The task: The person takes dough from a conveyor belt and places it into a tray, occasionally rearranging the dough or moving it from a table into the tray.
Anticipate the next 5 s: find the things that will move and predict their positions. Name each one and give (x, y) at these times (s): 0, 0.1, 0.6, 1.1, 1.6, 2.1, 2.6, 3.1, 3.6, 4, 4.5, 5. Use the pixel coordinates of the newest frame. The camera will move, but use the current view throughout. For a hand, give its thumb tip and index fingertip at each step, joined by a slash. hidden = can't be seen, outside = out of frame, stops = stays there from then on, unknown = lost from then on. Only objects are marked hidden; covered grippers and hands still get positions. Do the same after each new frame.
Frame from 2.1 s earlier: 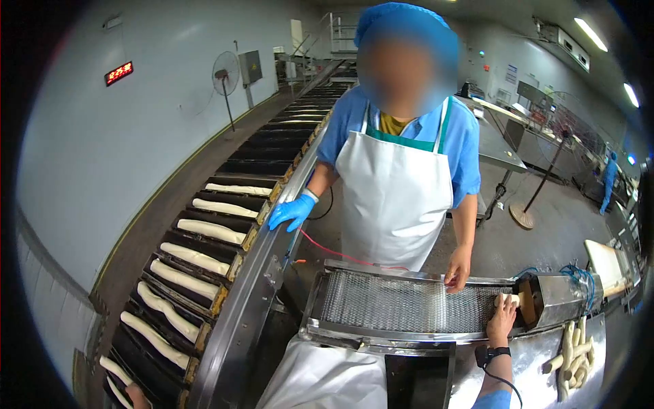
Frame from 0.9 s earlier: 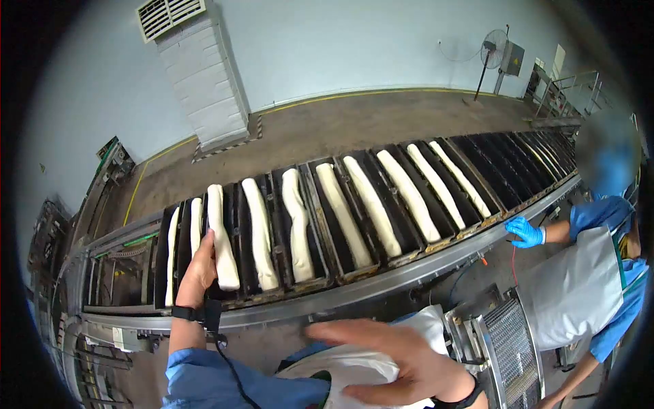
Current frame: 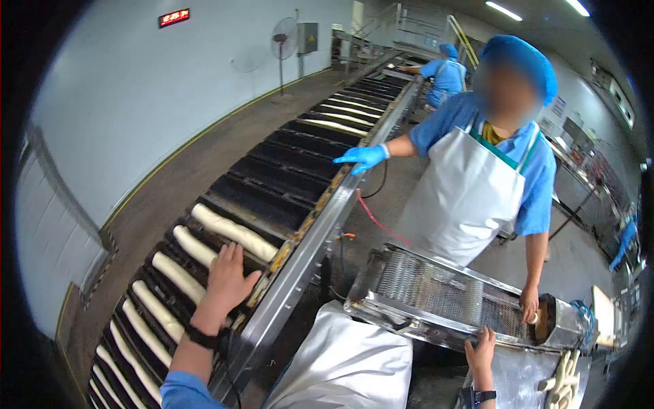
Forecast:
left hand: (255, 273)/(236, 246) (280, 256)/(257, 231) (273, 280)/(239, 232) (277, 275)/(238, 234) (288, 250)/(250, 239) (285, 251)/(249, 243) (285, 249)/(247, 243) (285, 249)/(248, 242) (282, 252)/(245, 246) stops
right hand: (467, 345)/(486, 328) (472, 361)/(496, 346) (479, 346)/(506, 346) (482, 345)/(505, 346) (486, 345)/(506, 347) unknown

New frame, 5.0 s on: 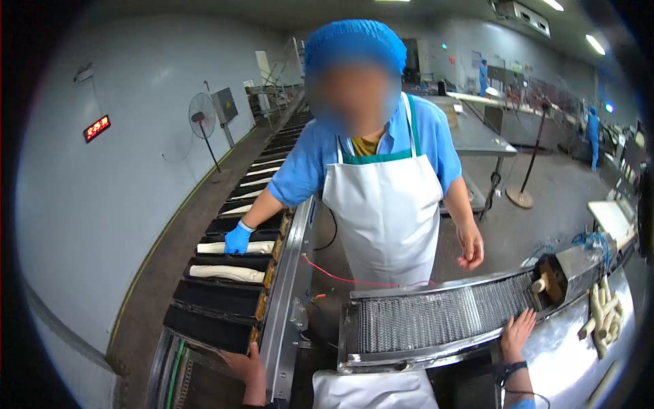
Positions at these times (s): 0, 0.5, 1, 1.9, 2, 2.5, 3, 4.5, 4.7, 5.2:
dough log: (539, 285) (539, 285) (524, 291) (222, 319) (206, 339) (206, 339) (206, 339) (190, 397) (191, 407) outside
black slotted baking tray: (227, 275) (266, 270) (240, 286) (192, 314) (203, 311) (219, 310) (225, 306) outside stops
right hand: (512, 321)/(528, 311) (527, 311)/(535, 292) (506, 305)/(504, 300) (292, 360)/(277, 299) (321, 364)/(307, 312) (515, 342)/(529, 328) (519, 335)/(536, 327) (518, 328)/(533, 314) (524, 317)/(539, 301) (533, 298)/(532, 283)

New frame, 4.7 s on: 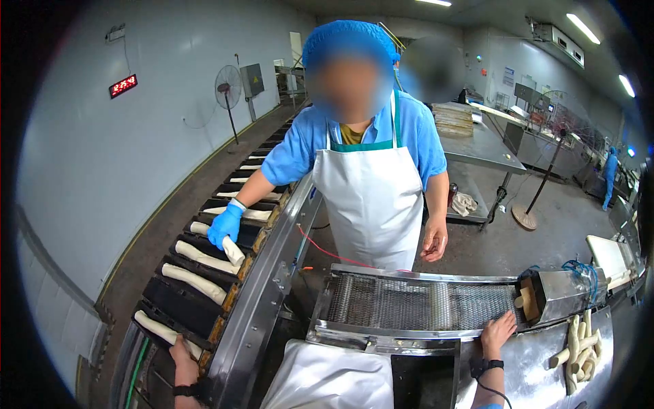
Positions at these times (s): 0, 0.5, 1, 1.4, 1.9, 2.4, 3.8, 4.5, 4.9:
dough log: (166, 333) (156, 359) (130, 374) (111, 404) (111, 404) hidden hidden hidden hidden
dough log: (519, 302) (517, 298) (485, 308) outside (128, 393) hidden hidden hidden hidden
left hand: (179, 333)/(179, 335) (164, 363)/(172, 365) (142, 374)/(153, 369) (124, 384)/(131, 385) (131, 390)/(139, 388) (160, 362)/(145, 347) (266, 308)/(266, 291) (267, 303)/(267, 286) (275, 286)/(275, 270)
right hand: (493, 323)/(511, 311) (505, 306)/(507, 291) (473, 319)/(477, 308) outside/(161, 402) (292, 383)/(275, 355) (428, 354)/(440, 336) (460, 366)/(493, 344) (469, 341)/(501, 334) (469, 329)/(500, 324)

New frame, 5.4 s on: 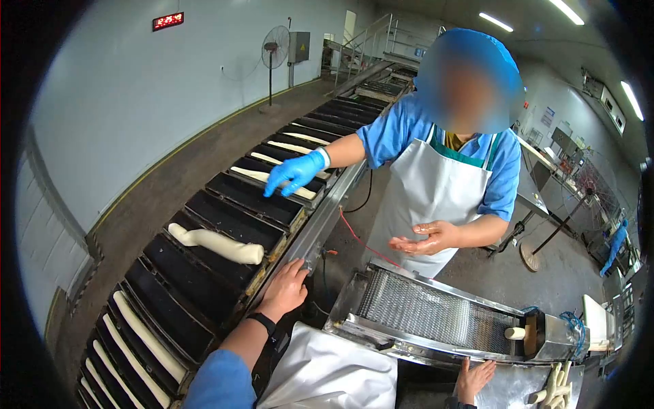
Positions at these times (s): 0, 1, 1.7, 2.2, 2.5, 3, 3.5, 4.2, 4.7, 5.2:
dough log: (515, 333) (498, 318) (456, 349) (235, 274) (196, 277) stops
black slotted baking tray: (213, 248) (199, 264) (202, 257) (197, 256) (203, 253) (220, 251) stops
left hand: (303, 286)/(306, 270) (161, 316)/(146, 308) (208, 303)/(197, 283) (202, 297)/(188, 278) (202, 296)/(197, 282) (210, 300)/(207, 292) (208, 300)/(206, 293) (204, 298)/(204, 295) (202, 301)/(201, 296) (199, 303)/(200, 298)
right hand: (467, 359)/(493, 361) (470, 328)/(482, 309) (430, 344)/(435, 335) (248, 349)/(259, 273) (324, 346)/(336, 315) (453, 387)/(471, 384) (463, 374)/(478, 378) (463, 373)/(480, 376) (463, 366)/(479, 365) (467, 363)/(486, 357)

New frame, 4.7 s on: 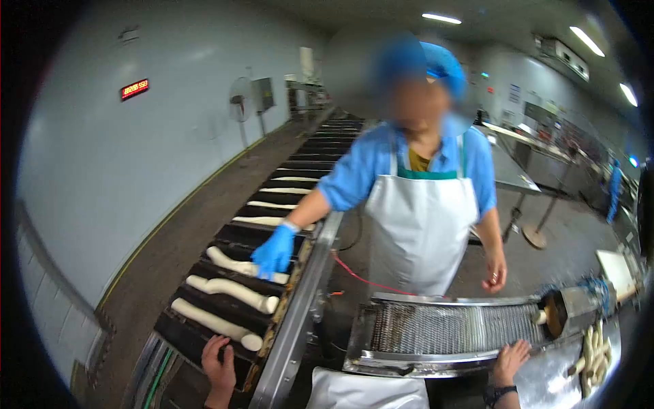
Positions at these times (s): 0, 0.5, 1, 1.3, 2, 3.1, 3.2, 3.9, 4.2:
dough log: (215, 323) (215, 323) (215, 323) (215, 323) (215, 323) (215, 323) (215, 323) (215, 323) (186, 389)
dough log: (540, 317) (540, 317) (525, 320) (519, 324) (445, 320) (189, 376) (192, 380) outside outside
black slotted baking tray: (232, 292) (234, 293) (232, 292) (234, 291) (233, 294) (230, 311) stops
left hand: (229, 347)/(227, 342) (227, 349)/(226, 345) (223, 343)/(222, 340) (225, 342)/(224, 338) (223, 344)/(214, 331) (196, 356)/(183, 352) (191, 358)/(179, 353) (228, 386)/(206, 365) (218, 399)/(195, 377)
right hand: (508, 347)/(522, 342) (510, 344)/(526, 332) (504, 334)/(508, 317) (499, 329)/(500, 322) (472, 302)/(477, 274) (544, 364)/(541, 357) (545, 368)/(542, 362) (528, 363)/(525, 357) (514, 364)/(510, 359)

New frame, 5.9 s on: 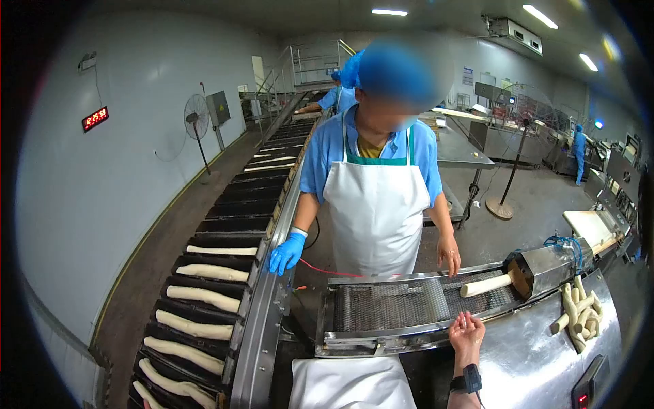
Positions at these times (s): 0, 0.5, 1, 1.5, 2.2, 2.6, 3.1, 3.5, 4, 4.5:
dough log: hidden hidden hidden (492, 285) (492, 285) (492, 285) (473, 290) (463, 297) (256, 250) (203, 295)
black slotted baking tray: (243, 208) (243, 208) (243, 208) (243, 208) (243, 208) (211, 271) (207, 267) (198, 262) (189, 270) (209, 263)
left hand: (169, 401)/(154, 391) (254, 349)/(240, 328) (271, 351)/(259, 332) (244, 317)/(220, 305) (236, 345)/(219, 341) (240, 345)/(215, 340) (235, 335)/(210, 342) (234, 337)/(206, 340) (235, 335)/(205, 338) (232, 342)/(204, 343)
right hand: (474, 313)/(468, 308) (497, 329)/(492, 323) (479, 355)/(474, 349) (478, 357)/(463, 357) (474, 345)/(462, 346) (473, 275)/(471, 270) (439, 302)/(443, 292) (430, 312)/(434, 304) (288, 240)/(289, 206) (450, 331)/(463, 312)

